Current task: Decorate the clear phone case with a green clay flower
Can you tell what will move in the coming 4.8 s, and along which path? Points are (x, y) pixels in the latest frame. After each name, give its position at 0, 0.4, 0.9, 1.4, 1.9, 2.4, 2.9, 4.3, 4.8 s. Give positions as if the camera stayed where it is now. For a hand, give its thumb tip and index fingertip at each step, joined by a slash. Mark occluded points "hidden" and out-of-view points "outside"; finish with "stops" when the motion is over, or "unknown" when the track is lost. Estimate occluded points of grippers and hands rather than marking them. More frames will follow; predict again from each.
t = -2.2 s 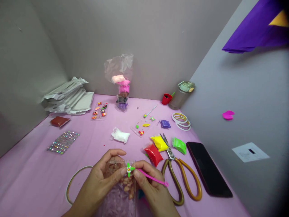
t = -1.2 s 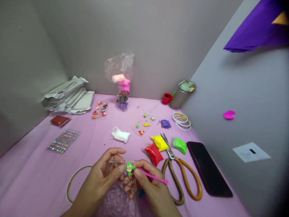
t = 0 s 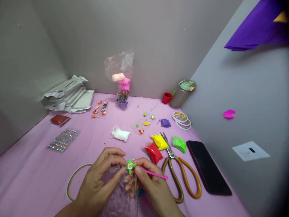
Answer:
clear case with colorful clay charms: (100, 108) (100, 108) (100, 108) (100, 108) (100, 108) (100, 108) (100, 108) (102, 115) (100, 119)
left hand: (121, 165)/(127, 167) (122, 166)/(126, 169) (121, 166)/(126, 169) (122, 165)/(126, 169) (120, 165)/(126, 168) (121, 164)/(125, 163) (122, 159)/(122, 157) (105, 122)/(102, 122) (102, 130)/(95, 112)

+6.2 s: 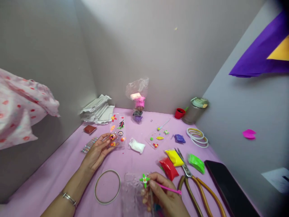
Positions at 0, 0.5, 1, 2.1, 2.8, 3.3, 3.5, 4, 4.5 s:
right hand: (149, 180)/(145, 185) (148, 183)/(144, 188) stops

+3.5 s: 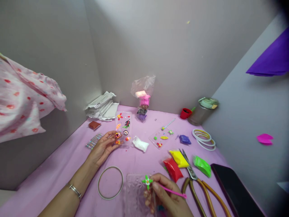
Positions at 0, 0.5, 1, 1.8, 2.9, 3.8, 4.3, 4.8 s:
clear case with colorful clay charms: (123, 130) (123, 130) (123, 129) (123, 129) (124, 129) (125, 130) (127, 135) (135, 136)
left hand: (117, 139)/(116, 133) (117, 139)/(116, 133) (117, 139)/(116, 133) (117, 139)/(116, 132) (117, 139)/(116, 132) (118, 138)/(117, 132) (118, 139)/(120, 132) (125, 135)/(127, 131)

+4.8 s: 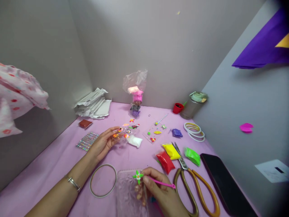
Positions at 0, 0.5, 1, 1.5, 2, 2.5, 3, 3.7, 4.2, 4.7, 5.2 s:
clear phone case with green clay flower: (132, 195) (135, 192) (138, 191) (134, 199) (134, 201) (133, 200) (131, 199) stops
pink sculpting tool: (160, 183) (165, 182) (171, 177) (164, 181) (165, 182) (168, 182) (174, 188) (160, 197) (159, 198) (160, 197) (167, 190)
clear case with colorful clay charms: (127, 132) (140, 126) stops
left hand: (117, 132)/(120, 128) (131, 120)/(131, 117) (131, 158)/(134, 151) (137, 166)/(138, 157) (142, 170)/(137, 160) (140, 170)/(137, 160) (139, 167)/(135, 158) (140, 167)/(135, 158) stops
right hand: (143, 176)/(139, 183) (146, 173)/(142, 179) (153, 165)/(148, 169) (147, 171)/(141, 177) (146, 172)/(145, 177) (151, 165)/(146, 174) (155, 172)/(152, 170) (149, 181)/(143, 172) (148, 182)/(142, 175) (149, 180)/(143, 173) (144, 180)/(149, 179)

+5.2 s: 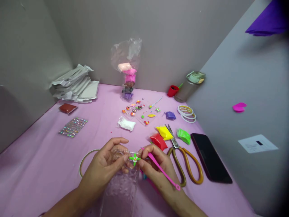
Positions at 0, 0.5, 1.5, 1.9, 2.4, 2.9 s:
clear phone case with green clay flower: (121, 184) (122, 185) (122, 186) (120, 187) (119, 190) (118, 191)
left hand: (134, 152)/(128, 142) (135, 153)/(129, 143) (131, 153)/(130, 143) (132, 155)/(132, 152) (132, 159)/(131, 154) (132, 156)/(132, 154)
right hand: (137, 162)/(142, 161) (138, 160)/(143, 162) (141, 159)/(143, 160) (139, 162)/(142, 163) (137, 164)/(140, 166) (136, 164)/(139, 167)

